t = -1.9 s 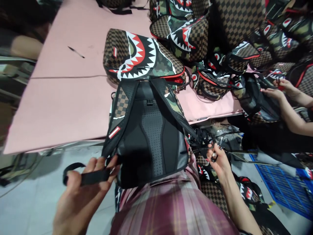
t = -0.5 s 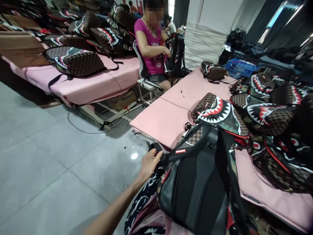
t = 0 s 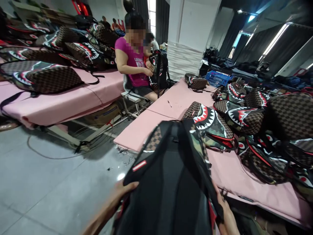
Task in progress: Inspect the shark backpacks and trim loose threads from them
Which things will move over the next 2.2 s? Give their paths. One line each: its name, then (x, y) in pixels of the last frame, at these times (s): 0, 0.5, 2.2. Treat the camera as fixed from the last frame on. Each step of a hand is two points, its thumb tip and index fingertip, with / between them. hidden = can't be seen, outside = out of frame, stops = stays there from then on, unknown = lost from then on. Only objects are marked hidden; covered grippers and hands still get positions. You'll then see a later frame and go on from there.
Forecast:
checkered shark backpack: (170, 181) (108, 120) (151, 125)
checkered shark backpack: (209, 125) (209, 125) (196, 178)
left hand: (139, 181)/(139, 177) (131, 126)/(132, 118) (166, 172)/(162, 176)

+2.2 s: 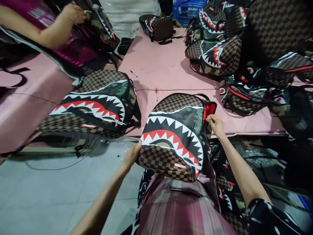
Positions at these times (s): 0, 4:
right hand: (207, 119)/(206, 121) (191, 128)/(187, 123)

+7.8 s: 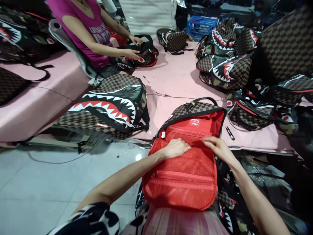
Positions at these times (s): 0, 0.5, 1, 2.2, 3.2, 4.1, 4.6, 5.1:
checkered shark backpack: (185, 155) (184, 158) (185, 155) (191, 153) (191, 157) (192, 156) (191, 157) (201, 142)
black thread snips: (230, 133) (230, 133) (230, 133) (230, 133) (231, 138) (243, 170) (234, 164) (229, 138)
left hand: (189, 147)/(187, 151) (184, 147)/(180, 150) (180, 141)/(178, 136) (187, 141)/(182, 135) (188, 142)/(185, 139) (169, 107)/(170, 111) (166, 152)/(167, 156) unknown
right hand: (204, 142)/(201, 141) (183, 134)/(188, 134) (186, 133)/(189, 134) (185, 131)/(180, 131) (231, 139)/(236, 136) (247, 169)/(246, 164) (232, 160)/(228, 156) (228, 134)/(219, 126)

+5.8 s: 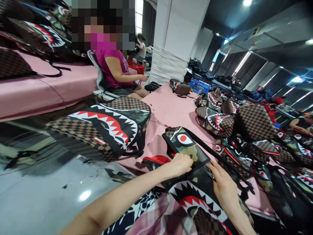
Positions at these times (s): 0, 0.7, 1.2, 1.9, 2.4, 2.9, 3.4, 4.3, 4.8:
checkered shark backpack: (196, 183) (197, 185) (205, 196) (197, 198) (197, 197) (192, 200) (206, 225) (199, 233) (207, 219)
black thread snips: (213, 178) (246, 183) (246, 194) (233, 199) (230, 196) (233, 203) (240, 222) (228, 230) outside
left hand: (190, 168)/(189, 169) (164, 134)/(161, 137) (177, 174)/(177, 174) (175, 172)/(175, 171) (184, 150)/(183, 154) (180, 170)/(170, 177) (218, 200)/(217, 195) (205, 195)/(210, 183) outside
right hand: (220, 178)/(208, 165) (239, 180)/(235, 179) (239, 189)/(236, 188) (228, 196)/(225, 195) (225, 195)/(224, 194) unknown

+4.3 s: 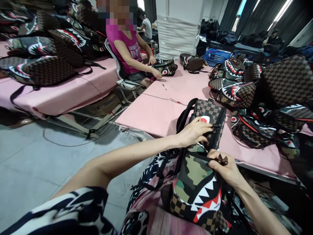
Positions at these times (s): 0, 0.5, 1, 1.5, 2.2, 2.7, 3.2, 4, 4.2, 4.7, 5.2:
checkered shark backpack: (200, 163) (207, 157) (210, 155) (209, 154) (203, 156) (203, 158) (202, 160) (200, 162) (200, 163) (201, 163) (205, 159)
black thread snips: (222, 160) (218, 195) (215, 202) (213, 196) (201, 201) (208, 197) (209, 174) (206, 168) (206, 168) (212, 168) (211, 197)
left hand: (207, 143)/(212, 135) (195, 172)/(197, 175) (193, 179)/(193, 183) (188, 181)/(193, 185) (185, 169)/(185, 174) (184, 165)/(185, 168) (190, 167)/(186, 170) (189, 167)/(184, 170) (189, 167)/(184, 170) (180, 149)/(181, 158) (186, 178)/(190, 182)
right hand: (208, 161)/(209, 165) (216, 180)/(208, 180) (214, 185)/(205, 183) (209, 185)/(202, 180) (205, 185)/(198, 190) (211, 184)/(198, 180) (212, 176)/(210, 170) (203, 169)/(203, 173) (202, 169)/(202, 173) (208, 170)/(206, 166) (215, 190)/(206, 187)

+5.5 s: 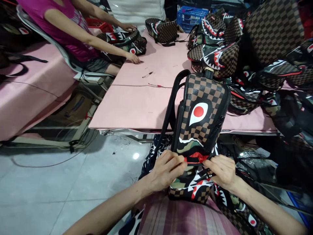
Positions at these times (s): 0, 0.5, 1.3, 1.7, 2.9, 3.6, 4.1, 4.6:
checkered shark backpack: (199, 137) (197, 136) (194, 137) (193, 140) (168, 137) (168, 129) (173, 140) (179, 144)
black thread snips: (206, 174) (201, 162) (199, 160) (200, 159) (245, 133) (216, 124) hidden hidden
left hand: (180, 165)/(186, 167) (179, 169)/(183, 175) (177, 174)/(184, 177) (177, 173)/(182, 178) (148, 125)/(144, 118) unknown
right hand: (210, 167)/(201, 165) (206, 160)/(203, 156) (195, 162)/(196, 163) (196, 160)/(196, 164) (231, 130)/(226, 128) (206, 122)/(197, 110) (203, 164)/(185, 158) (183, 141)/(182, 141)

